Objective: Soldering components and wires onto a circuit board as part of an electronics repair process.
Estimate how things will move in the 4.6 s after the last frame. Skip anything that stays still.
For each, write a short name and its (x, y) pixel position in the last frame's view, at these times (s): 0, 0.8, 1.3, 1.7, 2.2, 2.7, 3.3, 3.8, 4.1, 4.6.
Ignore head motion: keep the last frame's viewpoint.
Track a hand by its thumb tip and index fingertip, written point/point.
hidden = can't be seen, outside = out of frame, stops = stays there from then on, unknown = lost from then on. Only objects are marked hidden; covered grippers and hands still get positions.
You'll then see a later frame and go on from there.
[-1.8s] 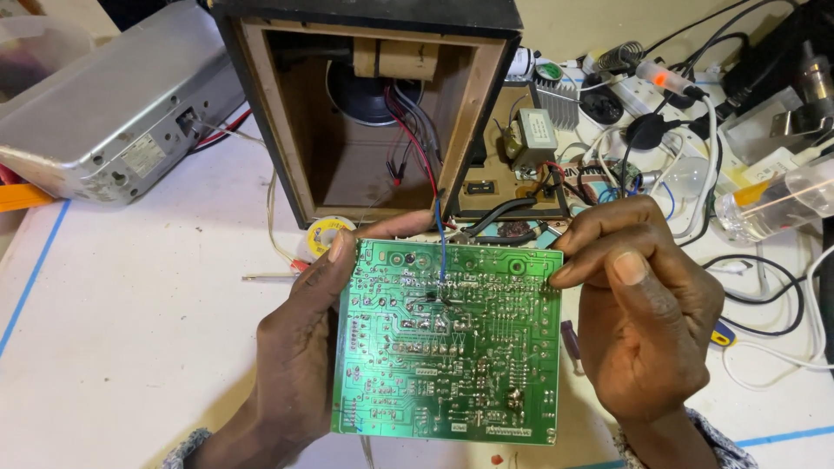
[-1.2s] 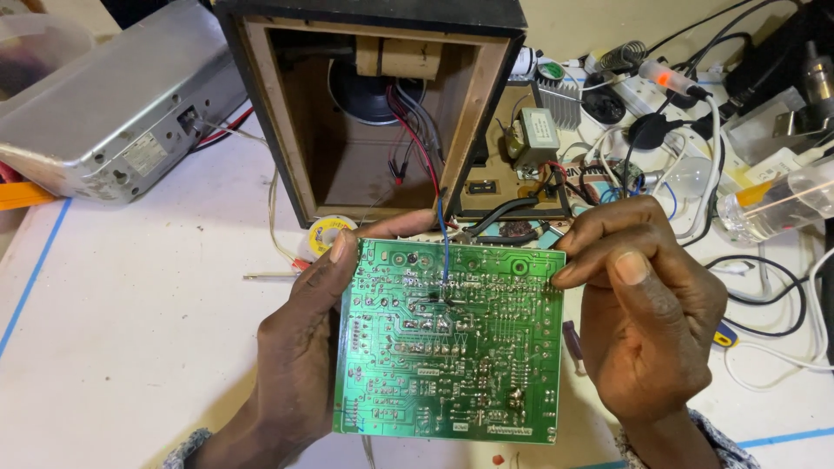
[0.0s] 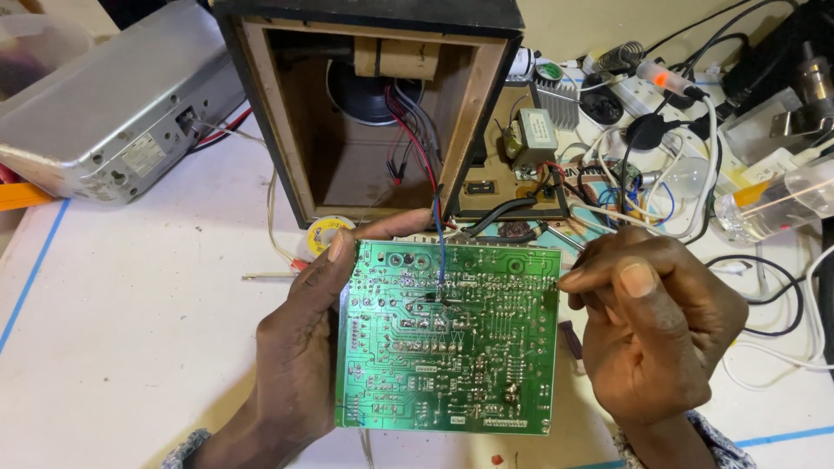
green circuit board with heatsink: (446, 336) (442, 326) (442, 326) (442, 328) (442, 327) (443, 328) (443, 327) (437, 318) (441, 310) (448, 309)
left hand: (346, 235)/(427, 215) (335, 231)/(418, 208) (333, 232)/(414, 209) (333, 232)/(415, 210) (332, 233)/(415, 210) (333, 232)/(415, 210) (334, 233)/(415, 211) (325, 231)/(407, 205) (334, 232)/(408, 203) (339, 233)/(403, 197)
right hand: (634, 274)/(584, 277) (583, 261)/(555, 217) (568, 266)/(546, 223) (569, 261)/(543, 227) (567, 263)/(545, 226) (566, 259)/(546, 224) (565, 259)/(545, 227) (544, 262)/(526, 211) (529, 259)/(511, 203) (532, 257)/(520, 202)

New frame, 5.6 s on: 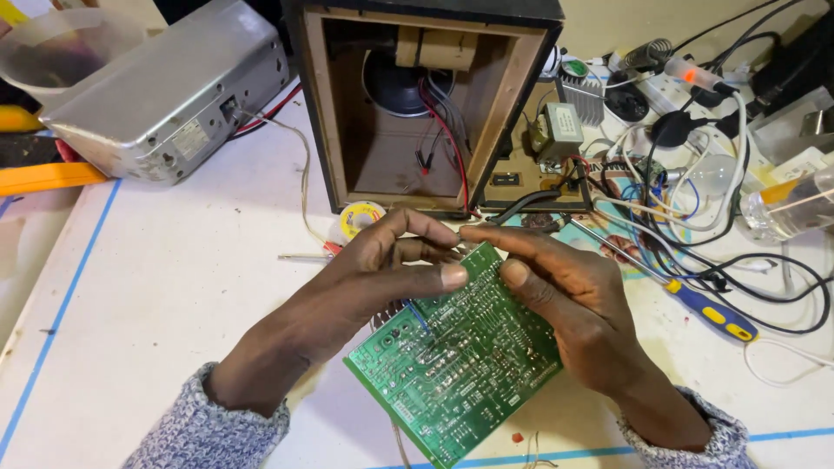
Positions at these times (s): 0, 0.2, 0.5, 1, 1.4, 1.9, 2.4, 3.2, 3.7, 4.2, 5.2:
green circuit board with heatsink: (459, 354) (452, 358) (454, 363) (445, 360) (439, 358) (434, 352) (433, 353) (437, 355) stops
left hand: (458, 272)/(457, 248) (460, 289)/(466, 252) (456, 284)/(466, 267) (451, 288)/(467, 256) (447, 271)/(479, 244) (439, 248)/(479, 233) (442, 255)/(480, 241) (449, 273)/(483, 248) stops
right hand: (507, 266)/(472, 229) (500, 263)/(460, 231) (504, 267)/(456, 241) (507, 268)/(464, 237) (509, 270)/(468, 234) (513, 269)/(485, 226) (510, 271)/(478, 232) (507, 272)/(471, 240) (510, 267)/(468, 239) (510, 271)/(474, 235) (510, 272)/(476, 237)

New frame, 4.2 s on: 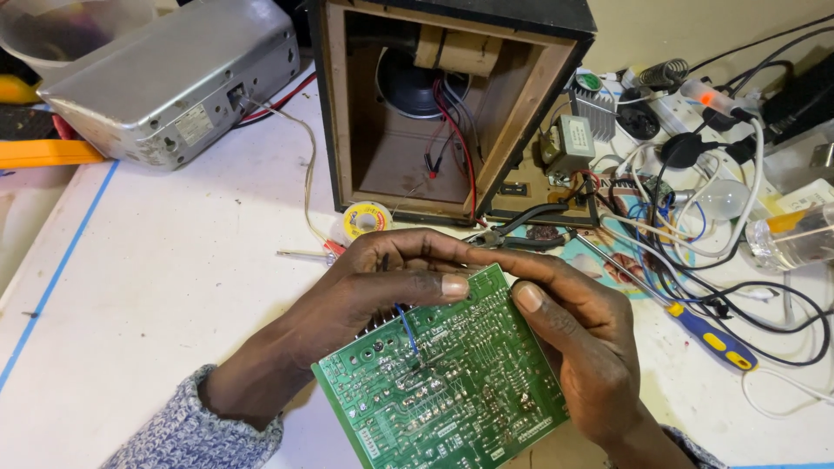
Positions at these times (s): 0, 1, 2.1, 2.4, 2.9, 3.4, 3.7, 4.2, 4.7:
green circuit board with heatsink: (442, 373) (444, 374) (444, 376) (441, 378) (443, 379) (453, 333) (502, 319) (520, 309) (532, 287)
left hand: (467, 288)/(499, 267) (465, 289)/(495, 267) (471, 290)/(496, 268) (474, 293)/(487, 274) (466, 300)/(487, 275) (447, 271)/(460, 212) (463, 318)/(469, 220) (442, 329)/(480, 242) (490, 317)/(468, 187)
right hand: (524, 290)/(487, 248) (523, 290)/(487, 249) (521, 292)/(487, 253) (515, 293)/(477, 259) (509, 297)/(475, 260) (486, 333)/(510, 297) (517, 342)/(540, 317) (563, 328)/(534, 337) (555, 310)/(561, 320)

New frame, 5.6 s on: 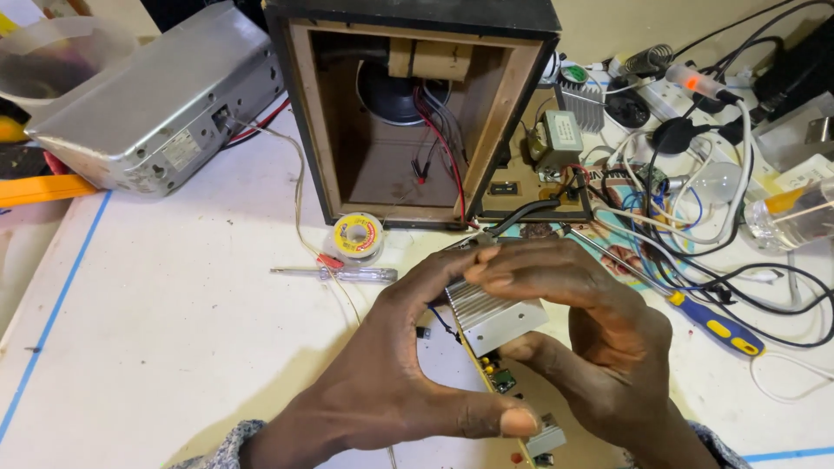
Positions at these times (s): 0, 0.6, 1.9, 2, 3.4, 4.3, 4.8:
green circuit board with heatsink: (495, 358) (509, 358) (444, 312) (445, 313) (444, 298) (448, 261) (458, 282)
left hand: (523, 413)/(506, 248) (545, 399)/(533, 267) (532, 370)/(463, 249) (527, 368)/(463, 250) (513, 341)/(453, 257) (474, 287)/(415, 242) (475, 308)/(426, 274)
right hand: (508, 343)/(496, 282) (525, 329)/(509, 292) (542, 388)/(556, 361) (543, 390)/(557, 363) (548, 380)/(546, 364) (529, 336)/(562, 247) (547, 340)/(571, 257)

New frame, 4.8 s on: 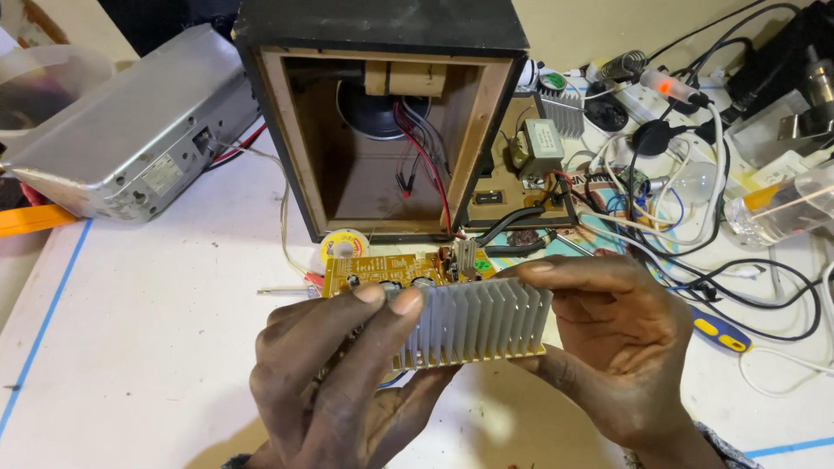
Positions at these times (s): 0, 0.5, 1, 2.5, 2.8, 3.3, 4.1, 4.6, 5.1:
green circuit board with heatsink: (437, 306) (448, 306) (454, 306) (450, 339) (454, 350) (455, 356) (468, 336) stops
left hand: (456, 331)/(400, 304) (465, 332)/(392, 302) (461, 337)/(385, 305) (452, 292)/(424, 261) (450, 292)/(429, 275) (449, 293)/(431, 282) (420, 289)/(393, 216) stops
right hand: (527, 360)/(548, 275) (535, 364)/(549, 279) (538, 366)/(547, 295) (517, 297)/(503, 248) (512, 294)/(497, 255) (517, 287)/(493, 258) (553, 259)/(537, 231) (556, 259)/(541, 230) (567, 261)/(543, 234)

